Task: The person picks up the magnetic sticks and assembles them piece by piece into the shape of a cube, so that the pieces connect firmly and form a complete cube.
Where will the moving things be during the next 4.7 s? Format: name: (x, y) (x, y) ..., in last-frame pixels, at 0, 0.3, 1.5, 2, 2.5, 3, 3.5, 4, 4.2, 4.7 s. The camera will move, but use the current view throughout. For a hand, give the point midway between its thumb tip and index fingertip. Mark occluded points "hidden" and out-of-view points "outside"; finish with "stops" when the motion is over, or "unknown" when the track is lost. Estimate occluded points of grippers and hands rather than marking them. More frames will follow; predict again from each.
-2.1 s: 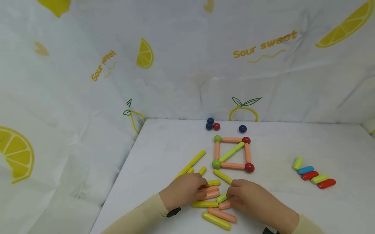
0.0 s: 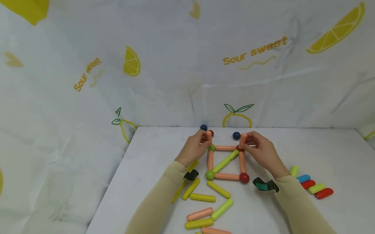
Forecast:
pink magnetic stick: (200, 214) (200, 214) (200, 214) (200, 215) (199, 215) (209, 178) (210, 166) stops
pink magnetic stick: (216, 231) (216, 231) (216, 231) (214, 233) (215, 233) (230, 187) (242, 171) (246, 168) stops
left hand: (216, 140) (216, 141) (212, 143) (205, 214) (204, 218) (216, 181) (216, 168) (216, 169) (216, 169) (217, 173)
right hand: (247, 143) (247, 142) (253, 138) outside outside (233, 192) (244, 176) (249, 173) stops

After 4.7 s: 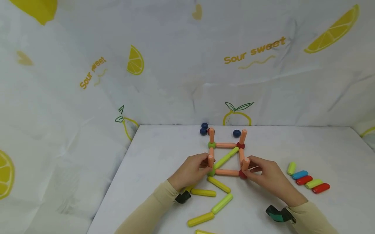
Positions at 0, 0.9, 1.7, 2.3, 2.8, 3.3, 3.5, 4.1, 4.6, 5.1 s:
square frame of magnetic sticks and balls: (227, 159) (226, 159) (214, 154) stops
pink magnetic stick: (212, 136) (212, 136) (199, 131) stops
pink magnetic stick: (243, 137) (243, 137) (229, 132) stops
pink magnetic stick: (211, 162) (209, 163) (197, 158) stops
pink magnetic stick: (246, 164) (244, 165) (229, 159) stops
long yellow magnetic stick: hidden hidden (190, 161) (184, 161) (179, 156) (182, 145) (184, 145) (196, 153) (200, 157) (205, 160)
blue magnetic ball: (237, 133) (237, 133) (237, 133) (237, 133) (236, 133) (241, 134) (244, 133) (227, 151) (222, 157) (227, 159)
left hand: (218, 168) (216, 171) (198, 162) (190, 166) (186, 160) (187, 149) (191, 148) (203, 156) (206, 160) (209, 161)
right hand: (248, 169) (247, 173) (234, 168) (236, 166) (242, 139) (242, 137) (244, 135) (229, 152) (224, 158) (222, 162)

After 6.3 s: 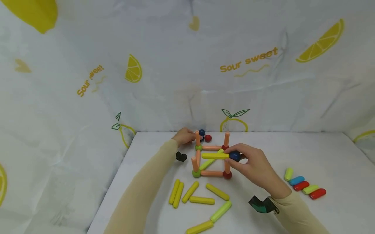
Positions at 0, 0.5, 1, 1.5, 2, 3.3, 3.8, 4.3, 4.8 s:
blue magnetic ball: (200, 138) (187, 138) (188, 151) (194, 153) (192, 151) (193, 155) stops
left hand: (202, 141) (192, 139) (194, 151) (200, 155) (199, 153) (199, 158) (199, 157) (199, 157) (196, 158)

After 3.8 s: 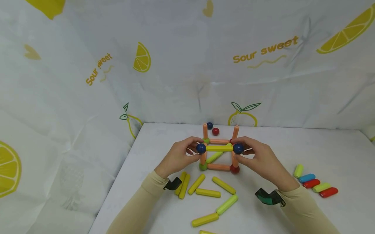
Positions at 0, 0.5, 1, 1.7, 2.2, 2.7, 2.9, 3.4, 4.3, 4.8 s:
long yellow magnetic stick: (181, 183) (181, 183) (181, 183) (182, 184) (186, 184) (204, 188) (211, 187) (215, 180) stops
short lime-green magnetic stick: (321, 187) (321, 187) (321, 187) (321, 187) (321, 187) (316, 190) (296, 185) (239, 176) (235, 172) (233, 171)
left hand: (207, 150) (207, 151) (204, 151) (187, 182) (190, 187) (209, 191) (218, 190) (224, 180) stops
right hand: (238, 150) (238, 151) (237, 150) (294, 159) (327, 188) (318, 195) (298, 188) (241, 179) (238, 175) (236, 170)

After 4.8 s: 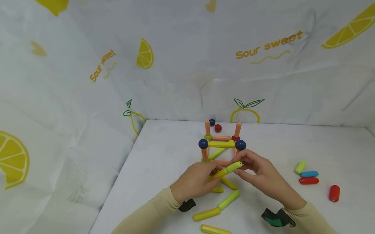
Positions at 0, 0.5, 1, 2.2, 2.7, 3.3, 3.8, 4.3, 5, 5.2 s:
pink magnetic stick: (238, 153) (238, 153) (238, 153) (238, 153) (238, 153) (238, 153) (238, 153) (238, 153) (237, 159) (236, 162)
long yellow magnetic stick: (217, 175) (223, 165) (223, 161) (220, 158) hidden hidden hidden hidden (214, 157) (214, 156)
short lime-green magnetic stick: (234, 166) (236, 161) (233, 160) (230, 156) (230, 154) stops
left hand: (228, 174) (229, 168) (228, 165) (226, 161) (229, 158) (228, 158) (227, 157) (226, 158) (205, 162) (206, 161)
right hand: (238, 166) (243, 163) (243, 161) (243, 158) (240, 146) (240, 151) (240, 149) (239, 149) (243, 139) (247, 143)

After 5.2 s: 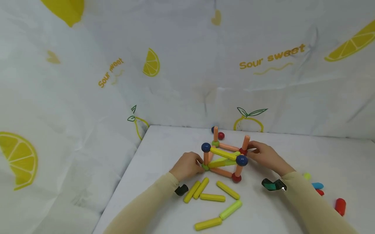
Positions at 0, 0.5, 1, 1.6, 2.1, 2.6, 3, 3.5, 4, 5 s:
square frame of magnetic sticks and balls: (226, 160) (227, 159) (217, 157) stops
pink magnetic stick: (216, 135) (238, 134) (234, 137) stops
pink magnetic stick: (246, 143) (251, 161) (234, 164) stops
pink magnetic stick: (206, 159) (209, 141) hidden hidden (206, 136) hidden hidden hidden hidden hidden
pink magnetic stick: (238, 171) (217, 168) (201, 161) (200, 161) (200, 161) (200, 161) (200, 161) (200, 161) (200, 161) hidden
long yellow magnetic stick: (223, 153) (214, 144) (202, 138) stops
blue magnetic ball: (241, 160) (219, 158) (200, 151) (199, 152) (199, 152) (199, 152) (199, 152) (199, 152) (199, 152) hidden
blue magnetic ball: (206, 148) (210, 131) (205, 126) stops
long yellow magnetic stick: (217, 164) (212, 153) hidden hidden hidden hidden hidden hidden hidden hidden
long yellow magnetic stick: (192, 192) (192, 192) (192, 192) (192, 192) (193, 191) (192, 191) (192, 191) (191, 191) (195, 182) (220, 154)
red magnetic ball: (221, 136) (221, 136) (221, 136) (221, 136) (221, 136) (221, 136) (221, 135) (224, 136) (250, 136) (236, 155)
left hand: (209, 168) (211, 151) (203, 154) (197, 182) (198, 192) (197, 191) (197, 191) (197, 191) (199, 185) (224, 156)
right hand: (250, 152) (253, 169) (239, 173) (244, 164) (238, 133) (227, 134) (226, 135) (228, 136) (252, 137) (239, 156)

